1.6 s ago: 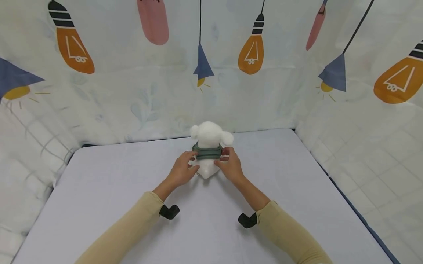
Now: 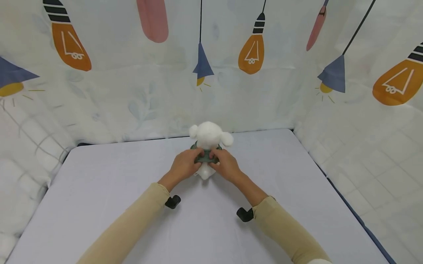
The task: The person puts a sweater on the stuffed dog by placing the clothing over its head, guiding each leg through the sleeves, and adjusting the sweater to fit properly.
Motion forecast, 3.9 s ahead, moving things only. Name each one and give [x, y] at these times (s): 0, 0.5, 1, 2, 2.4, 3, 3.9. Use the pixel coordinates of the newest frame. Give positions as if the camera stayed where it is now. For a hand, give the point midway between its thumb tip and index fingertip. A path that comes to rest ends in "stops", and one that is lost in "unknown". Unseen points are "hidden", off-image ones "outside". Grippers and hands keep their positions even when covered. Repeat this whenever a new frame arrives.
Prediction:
left hand: [195, 162] [191, 176] [195, 176] [185, 164] [186, 160] [195, 166] [200, 175]
right hand: [203, 164] [209, 178] [206, 175] [211, 165] [209, 158] [204, 154] [208, 147]

